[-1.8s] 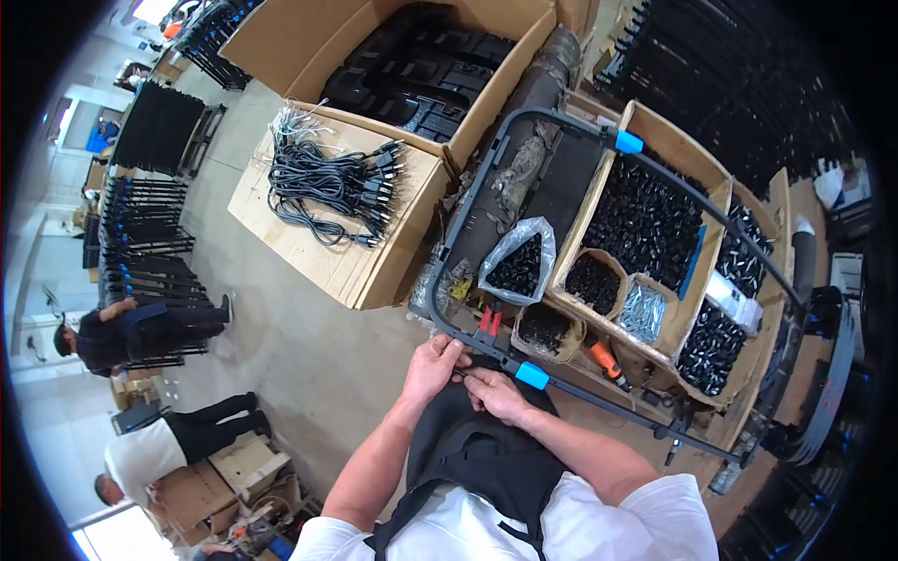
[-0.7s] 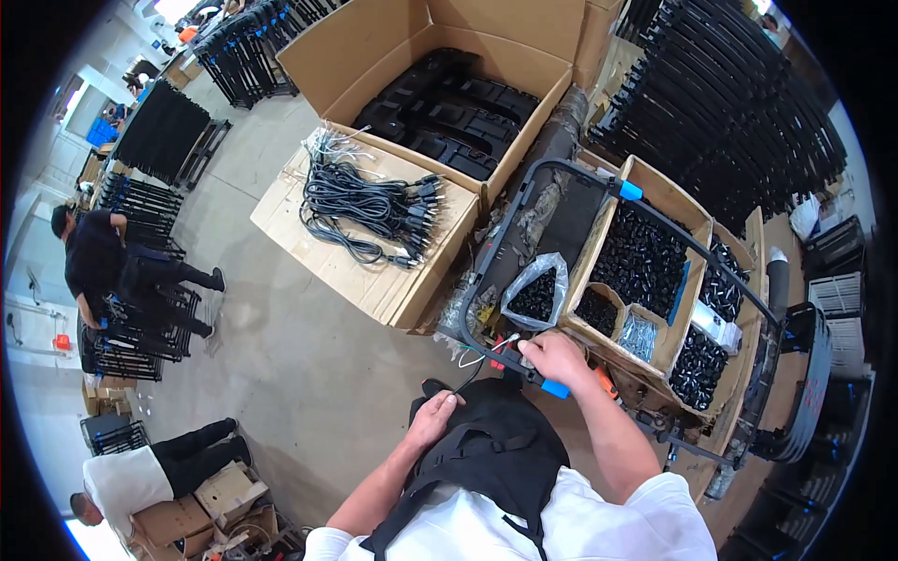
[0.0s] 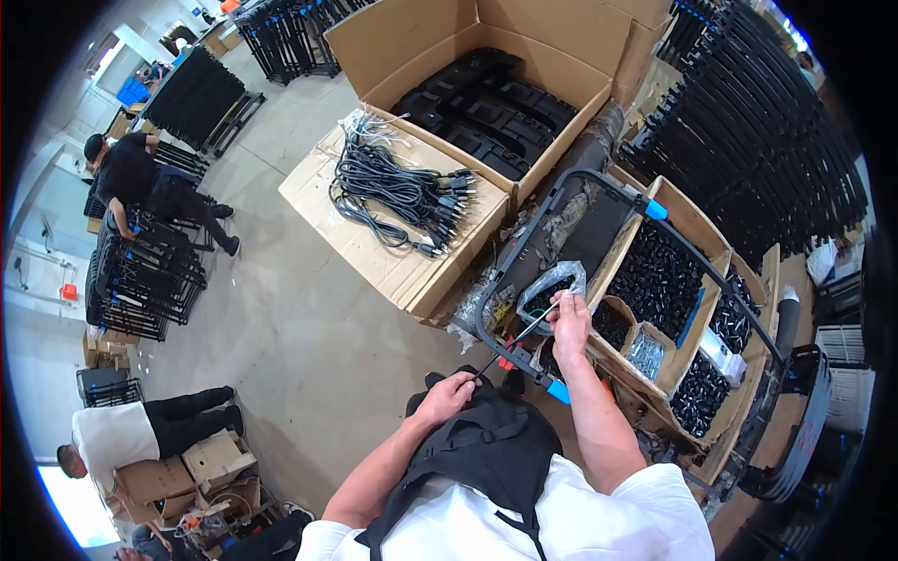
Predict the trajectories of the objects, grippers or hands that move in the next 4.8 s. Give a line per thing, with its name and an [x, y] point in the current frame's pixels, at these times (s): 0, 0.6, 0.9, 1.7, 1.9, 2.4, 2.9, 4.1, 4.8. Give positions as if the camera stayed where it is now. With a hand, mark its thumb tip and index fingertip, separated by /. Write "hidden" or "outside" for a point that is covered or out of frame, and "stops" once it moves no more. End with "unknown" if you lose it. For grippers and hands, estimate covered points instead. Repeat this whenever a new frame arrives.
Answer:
black power cord with white wire ends: [497, 358] [510, 333] [512, 321] hidden hidden hidden [541, 322] [499, 352] [522, 354]
left hand: [472, 385]/[478, 386] [492, 363]/[494, 365] [499, 361]/[501, 365] [517, 340]/[522, 349] [518, 337]/[519, 342] [515, 345]/[519, 346] [515, 344]/[519, 344] [520, 357]/[523, 351] [516, 348]/[520, 352]
right hand: [565, 293]/[553, 297] [527, 295]/[525, 305] [525, 285]/[530, 285] [560, 298]/[569, 292] [563, 290]/[572, 283] [564, 291]/[572, 282] [568, 286]/[570, 272] [480, 372]/[496, 361] [525, 394]/[526, 394]

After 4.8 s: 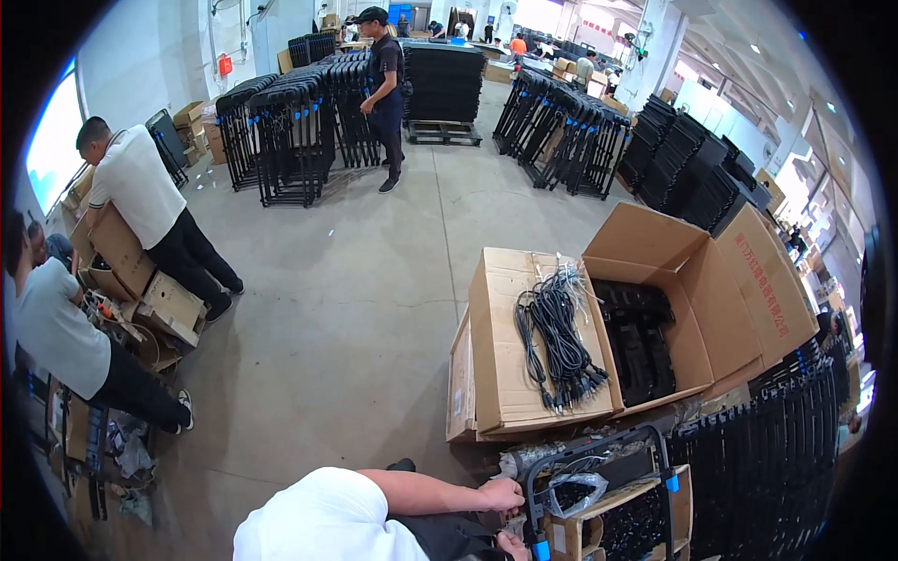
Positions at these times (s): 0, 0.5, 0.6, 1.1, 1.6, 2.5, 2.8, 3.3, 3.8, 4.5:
black power cord with white wire ends: [522, 508] [514, 493] [513, 499] [514, 504] [511, 489] [507, 487] [507, 486] [508, 486] [504, 494] [502, 499]
red-handled pliers: [502, 504] [502, 504] [502, 504] [502, 504] [502, 504] [502, 504] [502, 504] [502, 504] [502, 504] [476, 526]
left hand: [522, 501]/[520, 505] [516, 497]/[508, 499] [515, 498]/[507, 499] [516, 501]/[508, 505] [503, 497]/[498, 496] [500, 494]/[503, 492] [500, 493]/[501, 494] [500, 493]/[498, 494] [495, 491]/[490, 492] [495, 499]/[490, 504]
right hand: [501, 534]/[496, 535] [512, 502]/[507, 497] [512, 502]/[507, 499] [514, 505]/[511, 501] [511, 502]/[515, 488] [516, 494]/[517, 488] [514, 497]/[512, 490] [511, 496]/[512, 491] [478, 520]/[496, 518] [460, 526]/[460, 530]

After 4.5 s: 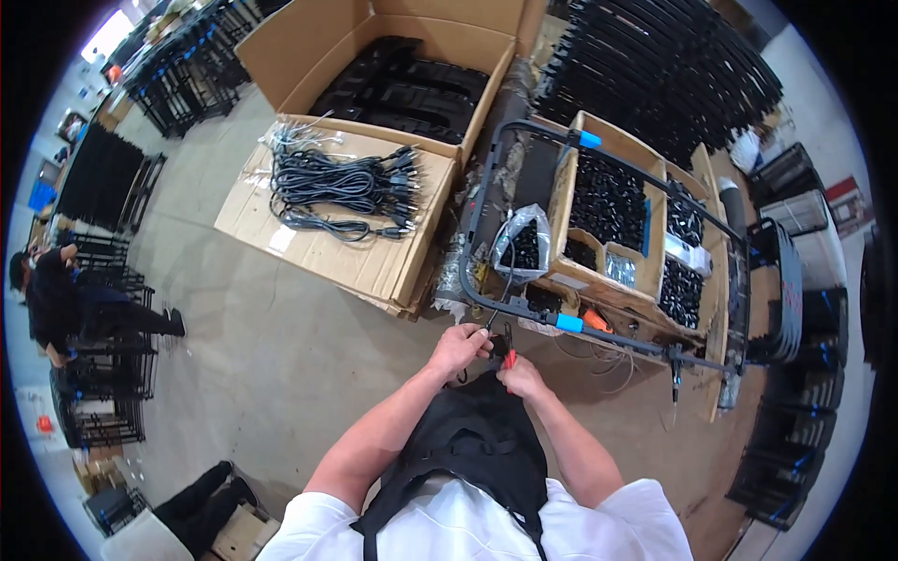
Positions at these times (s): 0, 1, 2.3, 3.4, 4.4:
black power cord with white wire ends: [490, 323] [484, 323] [493, 303] [486, 316] [500, 281]
red-handled pliers: [508, 356] [500, 353] [493, 352] [497, 350] [496, 311]
left hand: [485, 332]/[489, 337] [482, 333]/[484, 334] [511, 283]/[496, 281] [506, 276]/[491, 279] [507, 281]/[491, 286]
right hand: [501, 372]/[505, 372] [501, 384]/[510, 338] [483, 371]/[503, 331] [489, 380]/[500, 349] [495, 310]/[487, 305]

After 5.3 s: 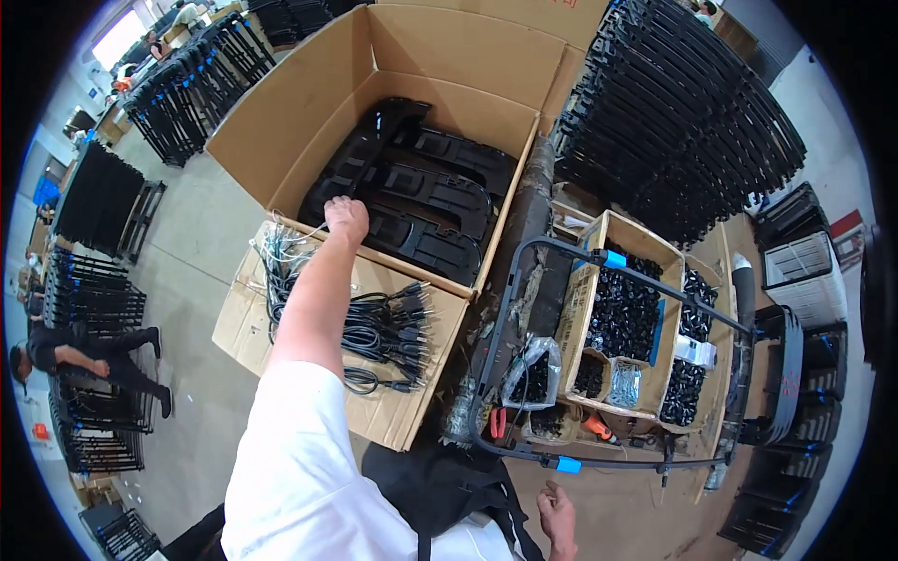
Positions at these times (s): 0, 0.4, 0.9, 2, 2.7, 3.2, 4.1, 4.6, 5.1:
black vented plastic cover: [359, 154] [362, 141] [495, 335] [514, 333] stops
orange pneumatic screwdriver: [598, 426] [598, 426] [598, 426] [598, 426] [598, 426] [598, 426] [621, 476] [688, 494] [660, 466]
handful of small black screws: hidden hidden hidden hidden hidden [531, 416] [574, 433] [590, 429] [553, 431]
left hand: [353, 214]/[350, 210] [320, 102]/[312, 94] [503, 196]/[507, 150] [540, 403]/[543, 392] [523, 414]/[532, 408] [540, 415]/[528, 413] [586, 422]/[589, 429] [599, 414]/[608, 415] [550, 404]/[562, 409]
right hand: [544, 497]/[550, 484] [577, 462]/[586, 440] [518, 411]/[549, 379] [633, 442]/[623, 437] [581, 510]/[577, 504] [579, 450]/[571, 451] [615, 466]/[612, 458] [657, 485]/[675, 462] [625, 455]/[644, 426]

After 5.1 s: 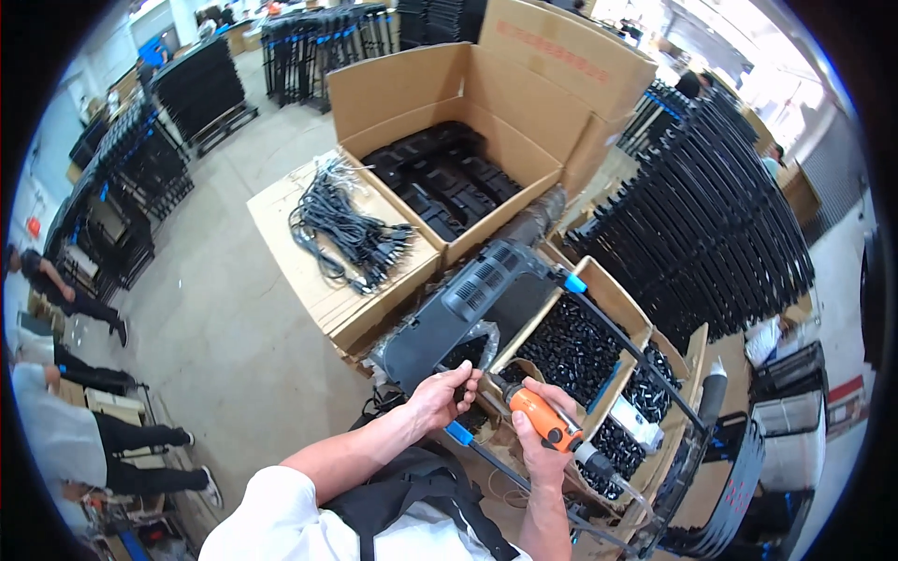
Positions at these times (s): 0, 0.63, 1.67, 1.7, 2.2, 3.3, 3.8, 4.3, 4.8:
orange pneumatic screwdriver: [543, 418] [502, 337] [484, 283] [484, 283] [484, 284] [484, 281] [477, 279] [476, 278] [509, 336]
handful of small black screws: [460, 393] [451, 341] hidden hidden hidden hidden hidden hidden [453, 377]
left hand: [467, 363]/[477, 376] [453, 315]/[465, 325] [468, 331]/[480, 337] [468, 331]/[480, 338] [467, 334]/[480, 340] [469, 331]/[480, 339] [465, 332]/[476, 342] [475, 337]/[486, 340] [464, 350]/[472, 360]
right hand: [515, 417]/[542, 388] [480, 344]/[507, 314] [467, 293]/[488, 271] [467, 292]/[488, 271] [467, 294]/[488, 272] [465, 291]/[486, 270] [458, 289]/[470, 272] [458, 290]/[468, 271] [496, 344]/[518, 315]

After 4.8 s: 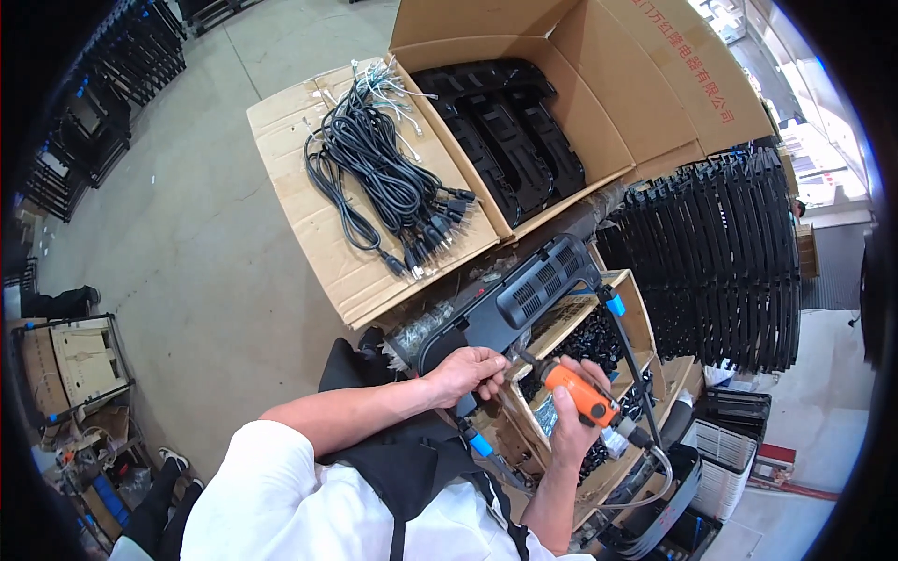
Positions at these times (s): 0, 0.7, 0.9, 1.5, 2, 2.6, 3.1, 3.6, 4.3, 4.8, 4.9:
orange pneumatic screwdriver: [578, 393] [525, 482] [521, 486] [516, 475] [510, 468] [491, 456] [501, 443] [512, 440] stops
handful of small black screws: [484, 384] [446, 441] [449, 445] hidden hidden hidden hidden hidden hidden hidden hidden
left hand: [503, 360]/[507, 369] [456, 418]/[464, 427] [460, 421]/[467, 430] [445, 426]/[456, 433] [473, 391]/[470, 385] [468, 389]/[466, 386] [464, 378]/[465, 374] [443, 404]/[454, 407] [448, 402]/[457, 402] [442, 405]/[449, 411] [441, 406]/[442, 415]
right hand: [559, 391]/[586, 363] [501, 483]/[522, 457] [497, 486]/[521, 462] [491, 470]/[519, 447] [485, 464]/[512, 441] [470, 450]/[487, 427] [475, 445]/[489, 416] [486, 445]/[503, 414] [485, 437]/[494, 404] [485, 437]/[490, 413] [484, 439]/[488, 419]

